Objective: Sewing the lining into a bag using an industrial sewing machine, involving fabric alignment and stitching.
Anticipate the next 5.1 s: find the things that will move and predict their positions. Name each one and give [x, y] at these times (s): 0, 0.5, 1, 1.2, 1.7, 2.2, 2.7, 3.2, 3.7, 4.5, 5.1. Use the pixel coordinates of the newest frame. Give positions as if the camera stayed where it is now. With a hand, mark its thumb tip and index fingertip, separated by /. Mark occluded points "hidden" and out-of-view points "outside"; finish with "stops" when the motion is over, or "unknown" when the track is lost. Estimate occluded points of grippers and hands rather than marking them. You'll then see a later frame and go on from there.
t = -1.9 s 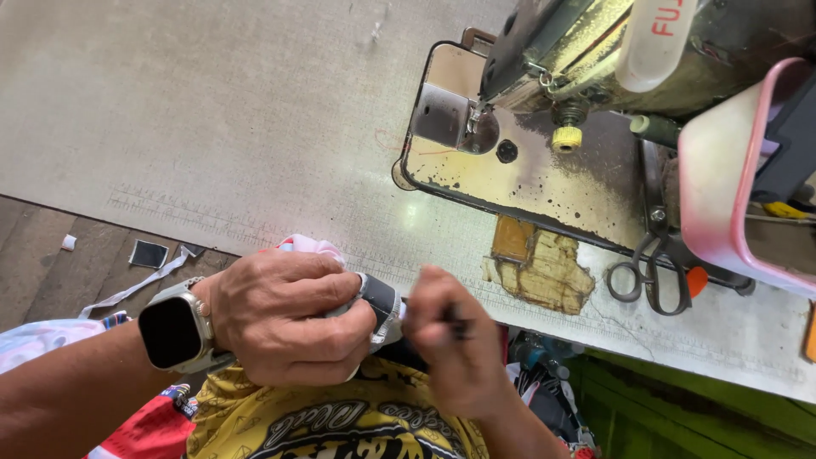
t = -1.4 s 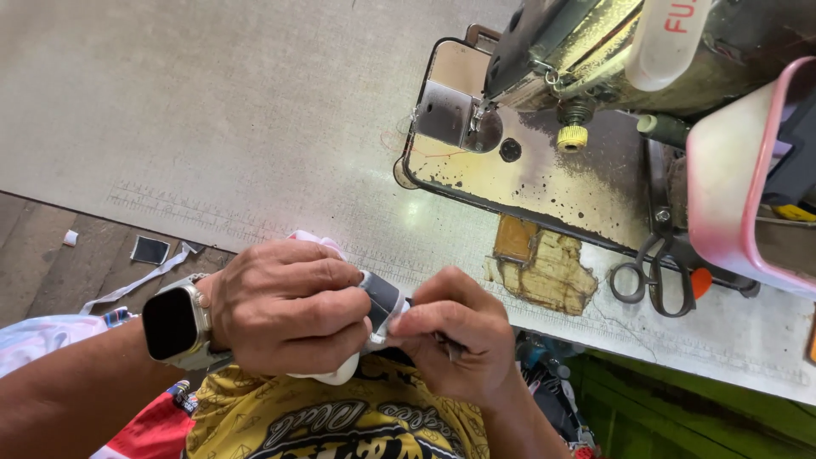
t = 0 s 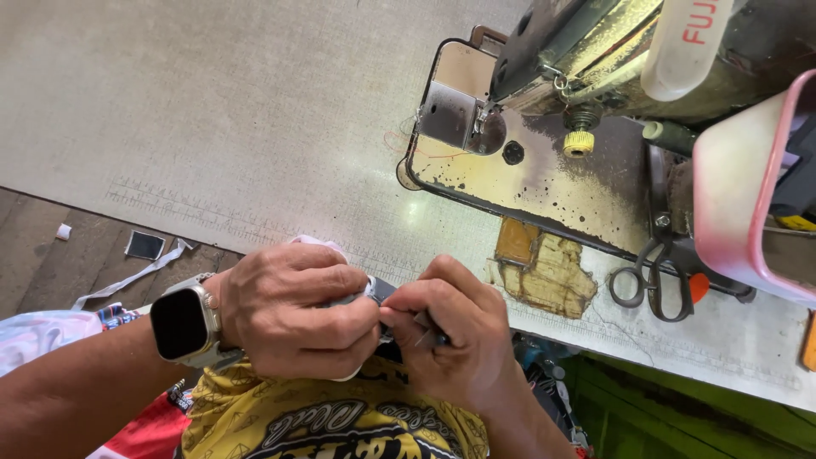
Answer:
red, black and white printed fabric bag: [370, 303] [323, 289] [337, 323] [304, 275] [259, 317] [209, 334] [305, 283] [330, 287] [356, 284] [388, 293] [395, 296]
small red and blue thread snips: [431, 329] [724, 307] [746, 309] stops
left hand: [376, 331]/[371, 324] [324, 252]/[337, 219] [420, 201]/[413, 221] [241, 173]/[278, 201] [101, 344]/[138, 321] [319, 239]/[300, 256] [379, 219]/[378, 234] [397, 228]/[416, 236] [405, 235]/[410, 230] [430, 254]/[423, 257] [423, 260]/[436, 241]
right hand: [381, 311]/[393, 310] [700, 296]/[723, 285] [365, 410]/[458, 270] [448, 315]/[442, 279] [626, 97]/[517, 85] [341, 384]/[351, 366] [437, 247]/[431, 184] [396, 268]/[403, 277] [403, 292]/[415, 270] [433, 280]/[437, 275] [471, 285]/[465, 281]

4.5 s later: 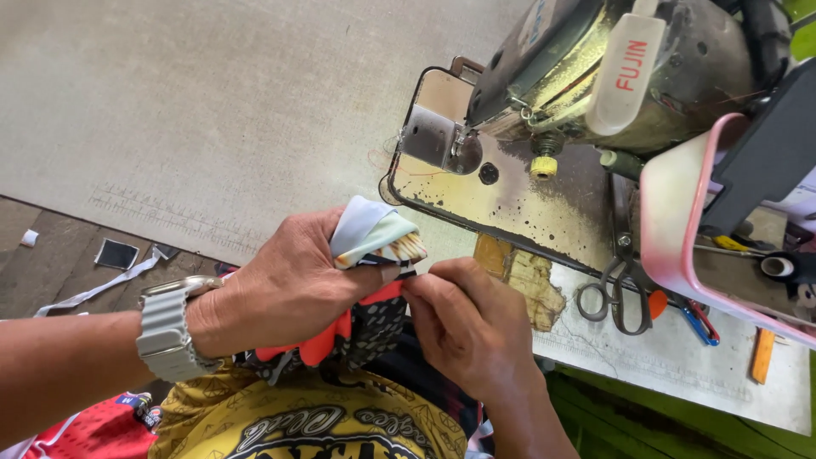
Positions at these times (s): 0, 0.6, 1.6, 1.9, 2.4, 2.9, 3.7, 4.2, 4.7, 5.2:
red, black and white printed fabric bag: [363, 300] [370, 302] [378, 306] [376, 307] [380, 307] [383, 307] [386, 312] [343, 322] [330, 326] [321, 320]
left hand: [404, 263]/[398, 265] [398, 269]/[411, 251] [409, 275]/[423, 258] [406, 272]/[422, 251] [408, 270]/[417, 256] [412, 290]/[423, 257] [412, 297]/[425, 267] [376, 311]/[404, 296] [365, 339]/[407, 280] [380, 305]/[401, 271]
right hand: [407, 288]/[411, 283] [443, 292]/[437, 289] [453, 301]/[441, 299] [427, 319]/[432, 282] [432, 299]/[436, 288] [451, 291]/[447, 301] [447, 296]/[435, 306] [431, 313]/[403, 286] [405, 310]/[409, 237] [399, 321]/[401, 309]

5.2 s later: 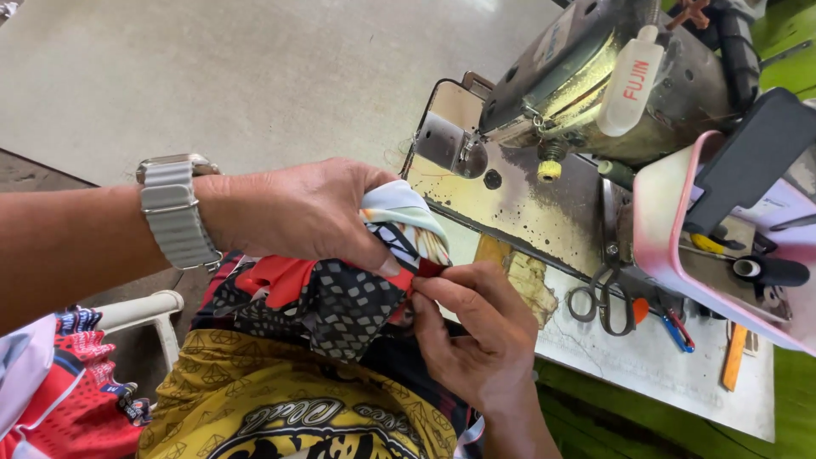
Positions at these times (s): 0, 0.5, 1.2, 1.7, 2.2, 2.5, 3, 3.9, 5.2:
red, black and white printed fabric bag: [347, 291] [362, 297] [368, 305] [366, 305] [347, 320] [376, 337] [422, 291] [430, 266] [430, 256]
left hand: [402, 279]/[421, 252] [409, 288]/[419, 262] [419, 295]/[408, 270] [407, 294]/[421, 271] [321, 340]/[352, 324] [335, 211]/[348, 223] [417, 237]/[428, 247] [412, 217]/[421, 225] [432, 190]/[445, 166]
right hand: [418, 296]/[421, 284] [423, 294]/[424, 293] [441, 297]/[437, 301] [454, 301]/[473, 274] [358, 371]/[338, 312] [520, 377]/[528, 365] [448, 205]/[436, 169] [467, 171]/[476, 166] [523, 189]/[531, 189]

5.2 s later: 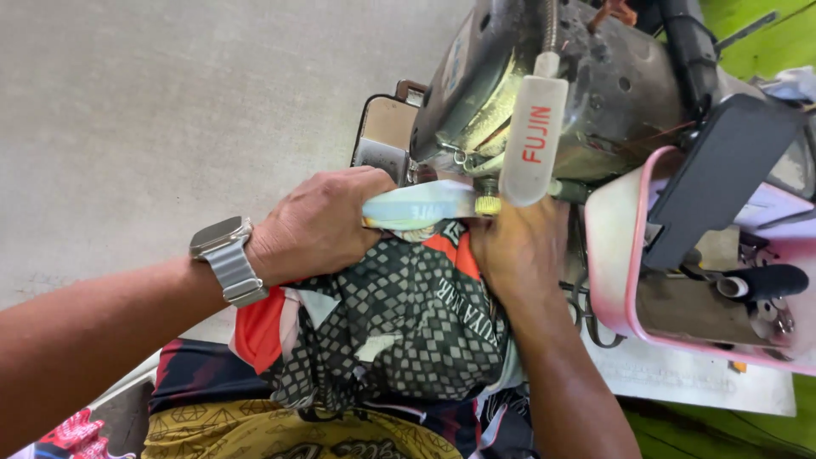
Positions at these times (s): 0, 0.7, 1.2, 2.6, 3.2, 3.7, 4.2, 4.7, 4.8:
red, black and white printed fabric bag: [389, 306] [389, 305] [362, 306] [368, 303] [324, 265] [323, 262] [324, 260] [325, 257] [329, 253]
left hand: [379, 234]/[389, 204] [378, 262]/[404, 242] [354, 278]/[384, 235] [376, 223]/[393, 177] [330, 216]/[362, 193] [374, 219]/[403, 190] [384, 209]/[395, 189] [370, 206]/[400, 196] [366, 198]/[402, 193]
right hand: [482, 211]/[492, 209] [435, 222]/[421, 203] [444, 229]/[410, 213] [462, 192]/[440, 178] [391, 267]/[390, 235] [421, 255]/[421, 219] [415, 233]/[409, 217] [423, 220]/[420, 200] [423, 218]/[419, 202]

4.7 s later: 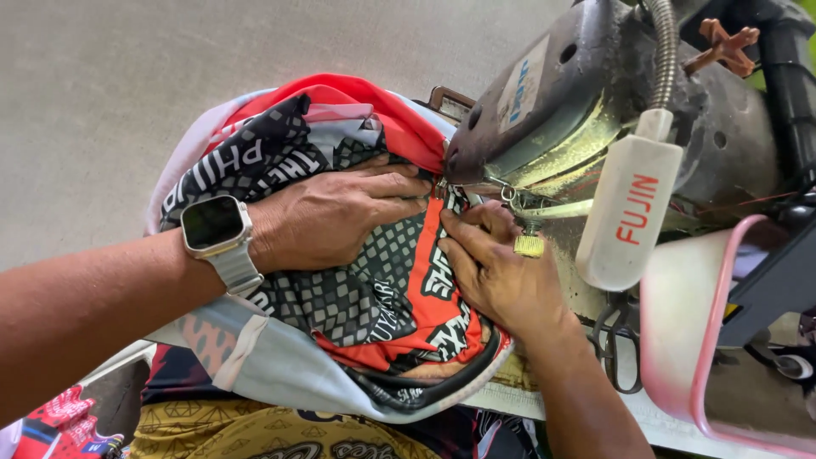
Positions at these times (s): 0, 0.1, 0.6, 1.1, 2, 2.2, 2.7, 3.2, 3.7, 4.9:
red, black and white printed fabric bag: [338, 268] [342, 264] [346, 250] [357, 249] [352, 249] [350, 249] [344, 256] [342, 254] [334, 254] [343, 255]
left hand: [390, 217]/[423, 208] [387, 208]/[426, 206] [366, 206]/[431, 200] [366, 210]/[429, 202] [361, 204]/[433, 201] [361, 205]/[434, 200] [368, 207]/[430, 202] [366, 203]/[430, 202] [356, 203]/[434, 203] [377, 209]/[426, 218]
right hand: [446, 238]/[445, 216] [446, 236]/[444, 218] [459, 239]/[447, 208] [459, 239]/[455, 205] [458, 237]/[452, 206] [461, 240]/[456, 209] [463, 268]/[454, 229] [460, 260]/[452, 219] [455, 245]/[449, 211] [573, 346]/[579, 314]

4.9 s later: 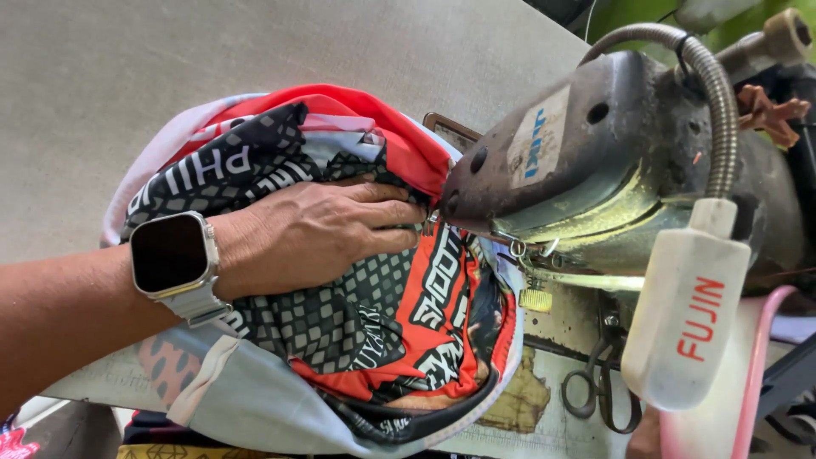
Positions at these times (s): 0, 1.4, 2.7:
left hand: [362, 232]/[414, 242] [360, 234]/[418, 234] [364, 224]/[429, 222]
right hand: [567, 375]/[572, 342] [403, 302]/[421, 253] [402, 309]/[423, 244]

